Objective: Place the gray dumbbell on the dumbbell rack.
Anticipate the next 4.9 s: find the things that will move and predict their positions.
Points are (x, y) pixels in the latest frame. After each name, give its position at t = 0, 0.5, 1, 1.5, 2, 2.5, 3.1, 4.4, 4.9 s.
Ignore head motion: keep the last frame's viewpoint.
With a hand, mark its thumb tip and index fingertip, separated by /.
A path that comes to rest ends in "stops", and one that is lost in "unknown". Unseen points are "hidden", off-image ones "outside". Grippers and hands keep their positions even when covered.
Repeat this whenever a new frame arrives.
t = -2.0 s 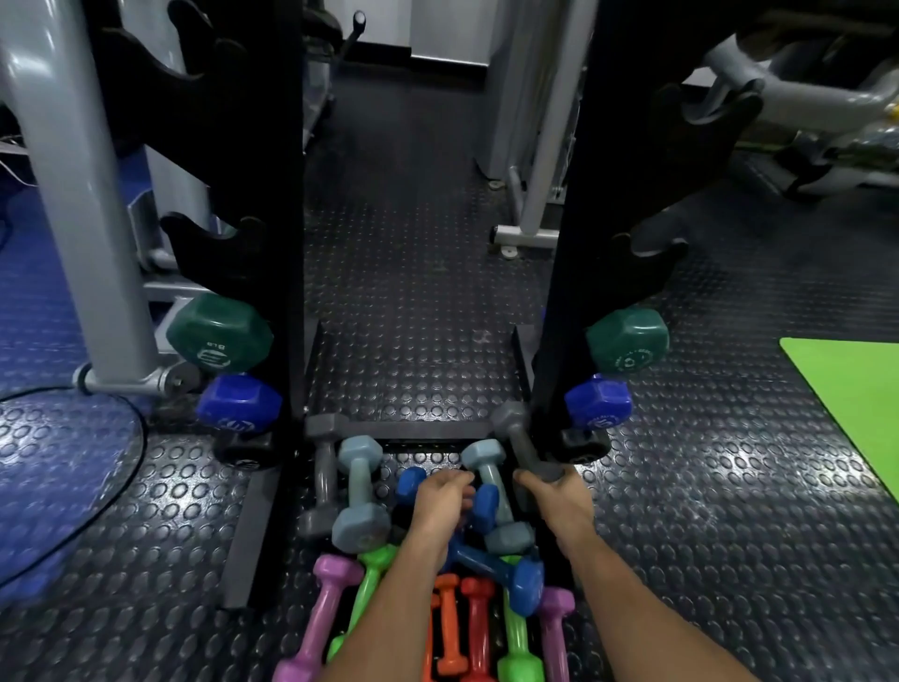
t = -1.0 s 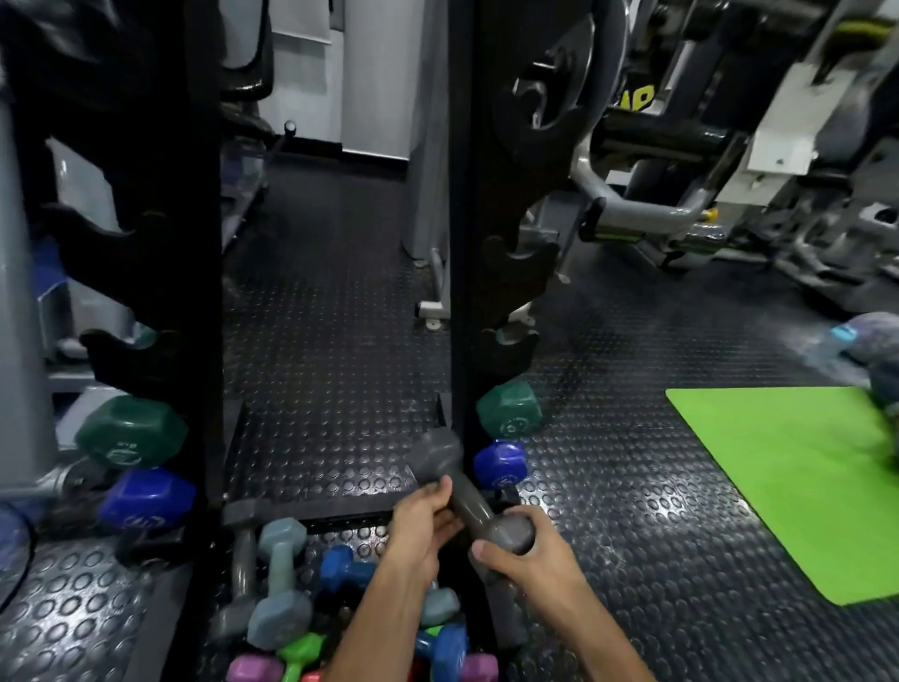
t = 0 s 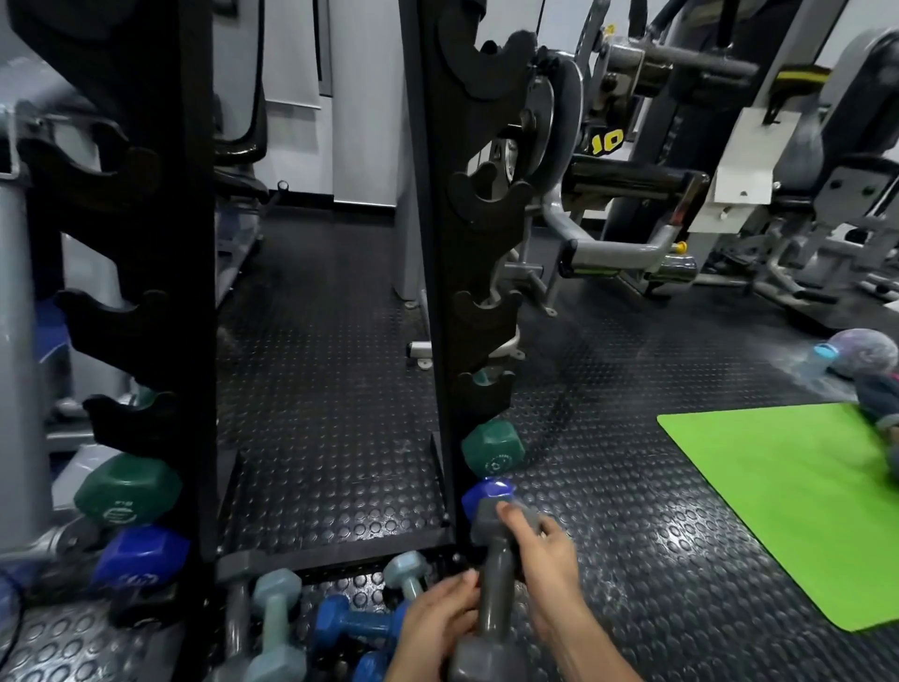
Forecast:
gray dumbbell: (496, 591) (527, 540) (563, 428) (548, 358) (523, 355) (502, 369) (496, 376) (512, 364) hidden
left hand: (481, 591)/(492, 590) (512, 593)/(503, 570) (515, 451)/(554, 461) (519, 380)/(536, 401) (505, 358)/(520, 381) (474, 385)/(528, 393) (463, 383)/(486, 401) (248, 608)/(250, 643) (176, 643)/(193, 659)
right hand: (489, 507)/(502, 520) (563, 475)/(558, 474) (569, 409)/(573, 404) (549, 336)/(551, 342) (512, 329)/(515, 333) (514, 330)/(494, 311) (505, 355)/(490, 336) (315, 637)/(325, 633) outside/(202, 649)

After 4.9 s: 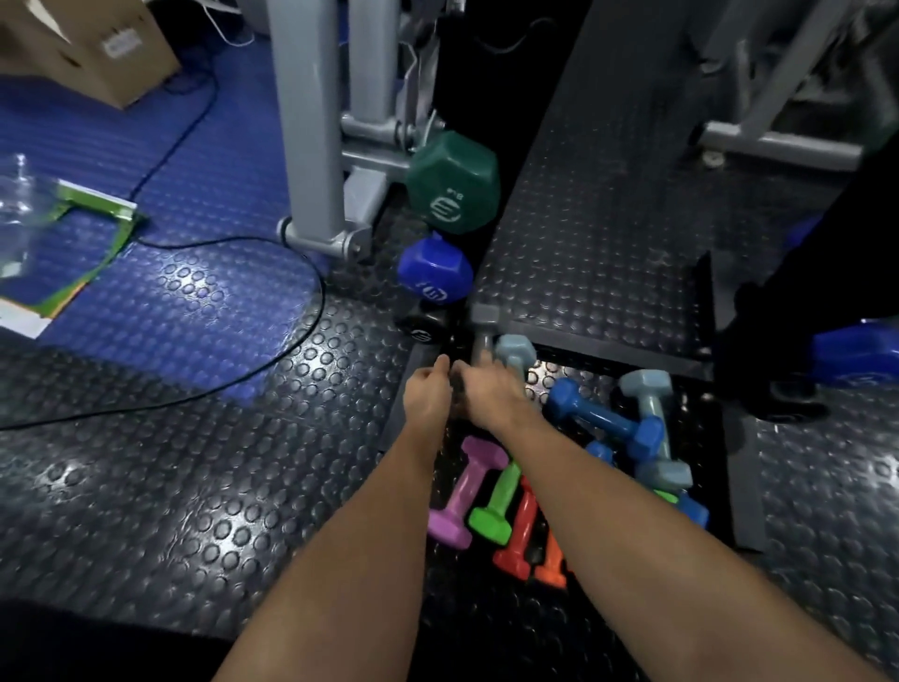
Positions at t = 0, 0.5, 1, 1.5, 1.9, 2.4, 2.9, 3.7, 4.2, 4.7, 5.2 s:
gray dumbbell: (483, 342) (480, 344) (494, 346) (490, 368) (493, 367) (491, 375) (494, 373) (512, 359) (513, 317) (456, 171) (322, 70)
left hand: (444, 360)/(452, 378) (411, 354)/(427, 369) (411, 359)/(425, 371) (479, 351)/(490, 372) (492, 353)/(497, 378) (490, 373)/(488, 394) (493, 371)/(493, 378) (516, 376)/(497, 371) (505, 364)/(503, 334) (432, 219)/(440, 217) (242, 42)/(286, 21)
right hand: (458, 399)/(457, 373) (477, 399)/(471, 390) (482, 399)/(481, 360) (489, 392)/(492, 357) (493, 394)/(493, 375) (480, 351)/(493, 351) (483, 369)/(495, 349) (490, 354)/(505, 349) (497, 306)/(527, 263) (429, 148)/(460, 95) (326, 35)/(355, 0)

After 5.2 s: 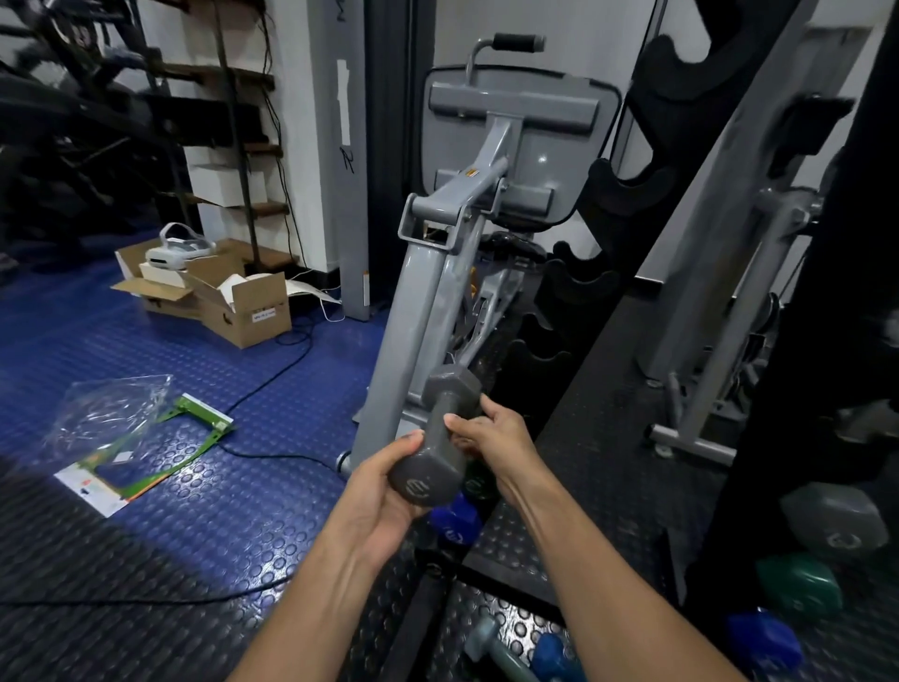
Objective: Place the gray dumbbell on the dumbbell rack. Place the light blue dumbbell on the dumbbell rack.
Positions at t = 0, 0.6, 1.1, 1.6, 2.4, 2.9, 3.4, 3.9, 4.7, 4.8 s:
gray dumbbell: (438, 436) (469, 389) (481, 377) (491, 387) (507, 417) stops
light blue dumbbell: (626, 679) (626, 679) (626, 679) (626, 679) (626, 679) (626, 679) (626, 679) (626, 679) (626, 679) outside
left hand: (426, 445)/(441, 440) (462, 394)/(469, 394) (479, 380)/(483, 383) (487, 371)/(496, 388) (485, 367)/(500, 379) (472, 482)/(464, 472) (545, 633)/(551, 634) (585, 674)/(587, 681) outside outside
right hand: (443, 425)/(453, 404) (491, 387)/(483, 383) (481, 424)/(502, 384) (482, 415)/(509, 408) (513, 436)/(541, 421) (566, 518)/(578, 501) outside outside outside outside

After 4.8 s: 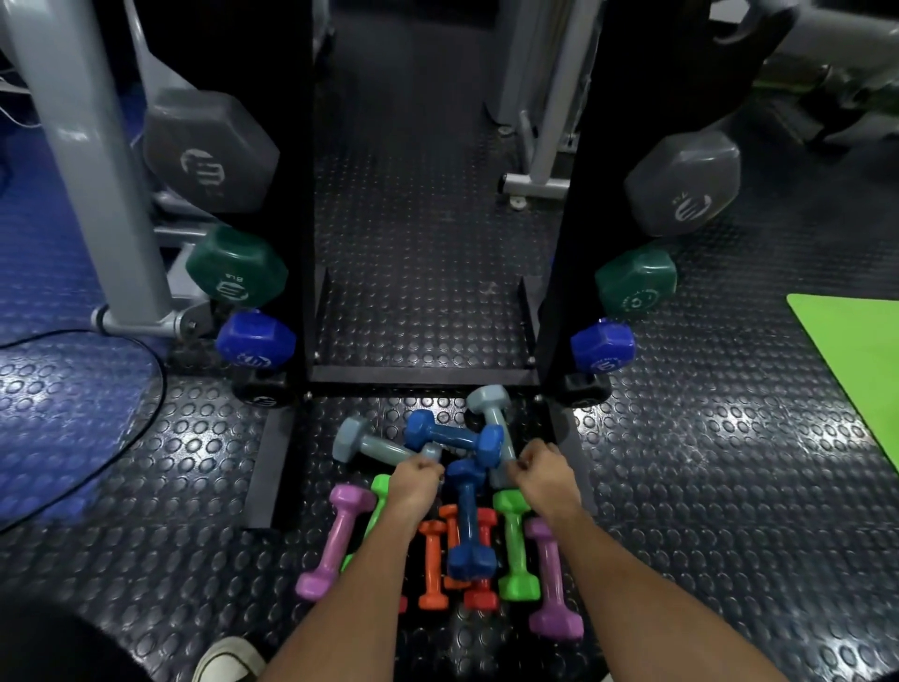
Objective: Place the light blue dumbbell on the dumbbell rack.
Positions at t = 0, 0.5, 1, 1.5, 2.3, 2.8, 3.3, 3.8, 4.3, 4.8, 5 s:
light blue dumbbell: (499, 433) (499, 428) (527, 422) (548, 450) (763, 223) outside outside outside outside outside outside
left hand: (437, 468)/(444, 469) (439, 460)/(446, 458) (477, 428)/(482, 431) (531, 440)/(549, 450) (734, 207)/(719, 207) outside (842, 12)/(842, 5) outside outside outside outside
right hand: (506, 465)/(520, 462) (493, 485)/(510, 473) (519, 420)/(540, 430) (560, 460)/(578, 460) outside outside outside outside outside outside outside

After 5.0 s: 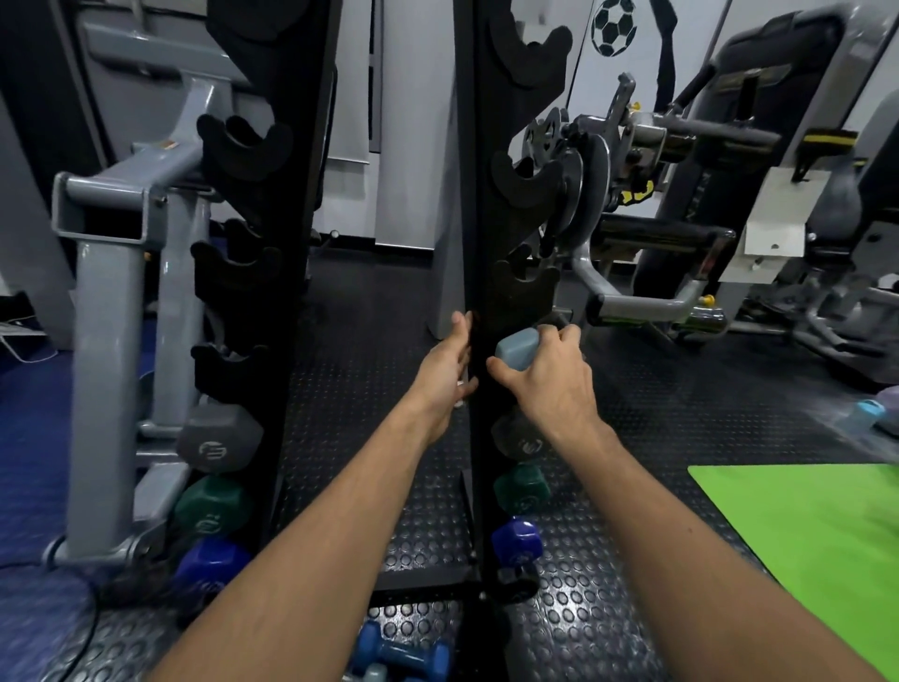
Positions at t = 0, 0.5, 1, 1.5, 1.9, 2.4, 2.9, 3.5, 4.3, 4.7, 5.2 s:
light blue dumbbell: (330, 681) (330, 681) (330, 681) (330, 681) outside (321, 673) (308, 675) (326, 657) (269, 561) (198, 509) (41, 405)
left hand: (461, 315)/(475, 315) (461, 314)/(476, 315) (413, 473)/(419, 467) (322, 652)/(328, 651) (310, 653)/(283, 656) (322, 644)/(300, 656) (324, 650)/(311, 657) (319, 638)/(316, 654) (265, 603)/(250, 588) (165, 562)/(203, 536) (52, 435)/(78, 433)
right hand: (486, 358)/(533, 336) (489, 359)/(533, 346) (516, 432)/(572, 391) (393, 666)/(392, 642) outside/(360, 664) (348, 673)/(353, 655) outside/(341, 667) (342, 654)/(376, 647) (324, 480)/(318, 492) (270, 405)/(263, 416) (269, 336)/(275, 342)

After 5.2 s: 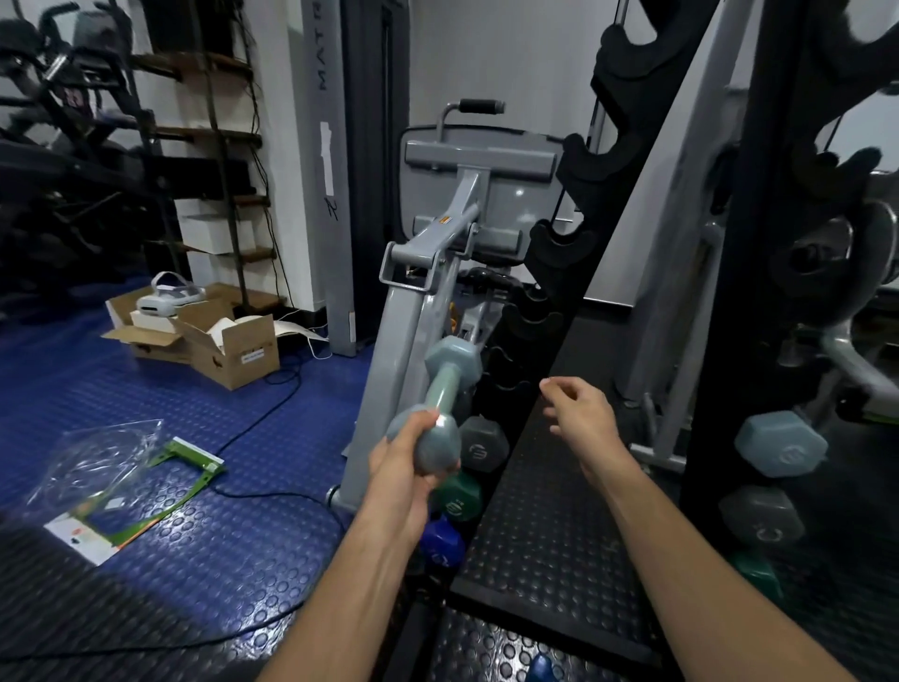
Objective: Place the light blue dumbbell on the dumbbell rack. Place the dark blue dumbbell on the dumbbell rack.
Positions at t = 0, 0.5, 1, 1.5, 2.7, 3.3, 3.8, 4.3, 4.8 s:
light blue dumbbell: (441, 398) (475, 349) (465, 359) (482, 345) (509, 377) (496, 385) (496, 385) (496, 385) hidden
left hand: (440, 417)/(437, 418) (491, 362)/(470, 363) (479, 359)/(454, 367) (507, 351)/(471, 350) (544, 400)/(485, 323) (548, 471)/(533, 450) (570, 624)/(562, 624) outside outside
right hand: (544, 376)/(541, 381) (541, 368)/(540, 352) (541, 373)/(545, 354) (543, 372)/(546, 359) (544, 373)/(542, 355) (573, 455)/(584, 439) (595, 606)/(602, 598) outside outside

